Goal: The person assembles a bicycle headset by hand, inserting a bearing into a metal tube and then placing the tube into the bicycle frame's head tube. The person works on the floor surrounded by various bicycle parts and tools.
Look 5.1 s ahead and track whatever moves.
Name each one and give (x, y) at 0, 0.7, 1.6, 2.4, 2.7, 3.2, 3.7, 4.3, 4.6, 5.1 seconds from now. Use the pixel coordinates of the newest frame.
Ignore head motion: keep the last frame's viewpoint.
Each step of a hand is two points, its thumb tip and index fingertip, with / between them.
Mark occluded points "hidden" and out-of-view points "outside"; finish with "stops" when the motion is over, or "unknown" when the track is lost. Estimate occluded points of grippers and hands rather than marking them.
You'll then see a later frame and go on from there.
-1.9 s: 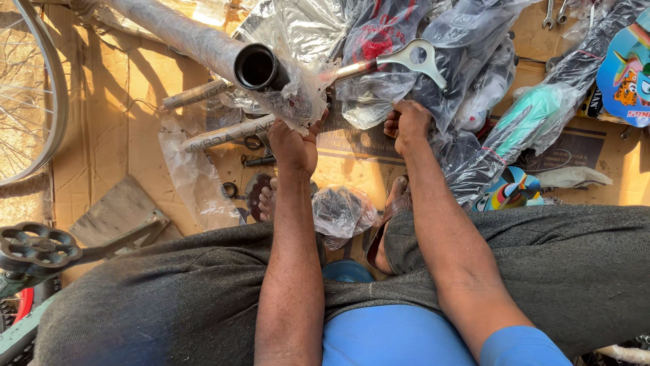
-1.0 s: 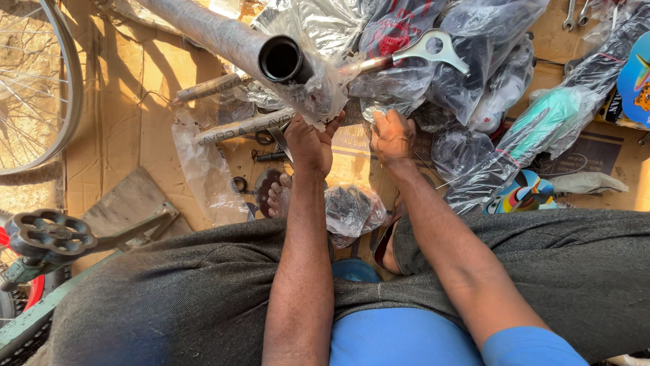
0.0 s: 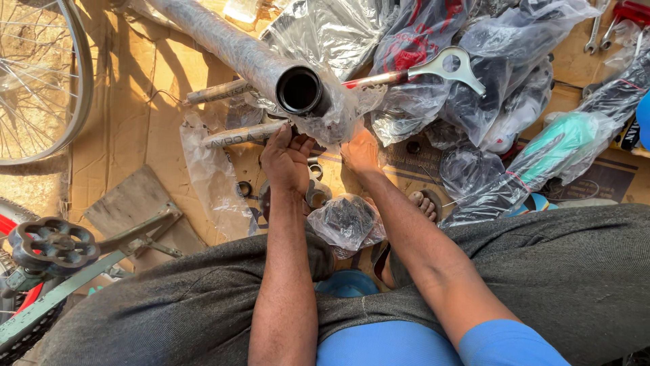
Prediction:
small bearing ring: hidden hidden (380, 143) (380, 143) (378, 144) (376, 149) (376, 147) (365, 152) hidden hidden
black headset cup: hidden hidden (385, 137) (386, 139) (383, 139) (382, 145) (383, 143) (372, 152) (389, 136) (379, 171)
left hand: (282, 127)/(290, 121) (297, 127)/(308, 122) (374, 129)/(385, 135) (371, 132)/(383, 139) (369, 133)/(380, 139) (369, 137)/(379, 138) (366, 138)/(378, 145) (344, 140)/(364, 151) (343, 141)/(361, 152) (336, 152)/(331, 141)
right hand: (345, 140)/(350, 126) (325, 130)/(338, 95) (390, 146)/(394, 138) (386, 159)/(391, 150) (383, 157)/(387, 149) (386, 156)/(381, 135) (374, 156)/(385, 130) (365, 161)/(370, 144) (386, 147)/(386, 129) (377, 179)/(377, 160)

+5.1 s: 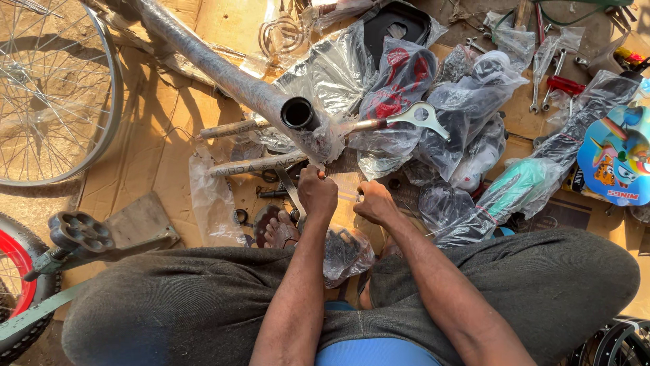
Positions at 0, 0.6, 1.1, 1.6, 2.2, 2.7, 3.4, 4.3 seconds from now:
bicycle fork with red steerer tube: (295, 158) (274, 154) (418, 186) (449, 269) (408, 266) (404, 252) (446, 275) (481, 320)
small bearing ring: hidden hidden hidden hidden hidden hidden (538, 132) (429, 188)
left hand: (323, 176)/(318, 166) (307, 162)/(303, 154) (368, 167)/(369, 161) (382, 193)/(380, 182) (373, 193)/(372, 188) (368, 197)/(366, 194) (413, 207)/(394, 207) (430, 216)/(409, 192)
right hand: (358, 204)/(359, 187) (344, 199)/(348, 182) (392, 168)/(394, 165) (423, 169)/(419, 150) (403, 174)/(394, 163) (431, 246)/(427, 250) (551, 112)/(546, 112) (442, 225)/(453, 186)

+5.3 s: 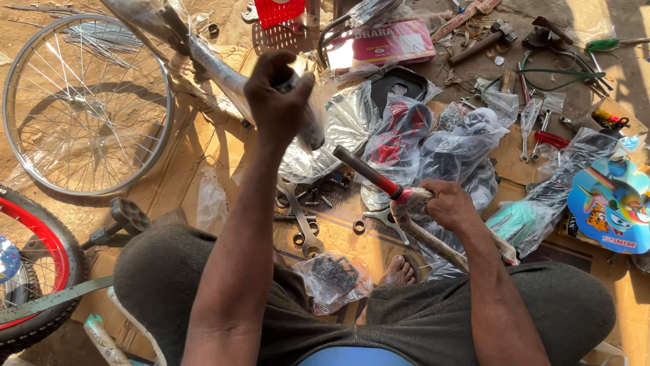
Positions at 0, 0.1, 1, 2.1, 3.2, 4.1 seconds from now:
plastic-wrapped bicycle frame: (221, 76) (201, 43) (187, 51) (191, 61) (186, 55) (185, 51)
bicycle fork with red steerer tube: (406, 199) (403, 199) (314, 180) (303, 189) stops
left hand: (310, 77)/(295, 63) (282, 37)/(270, 26) (270, 68)/(253, 45) (278, 110)/(259, 96) (275, 103)/(255, 88) (273, 105)/(255, 90)
right hand: (427, 204)/(416, 194) (418, 206)/(409, 194) (328, 194)/(321, 178) (313, 195)/(308, 185) (306, 196)/(303, 188) (303, 198)/(300, 189)

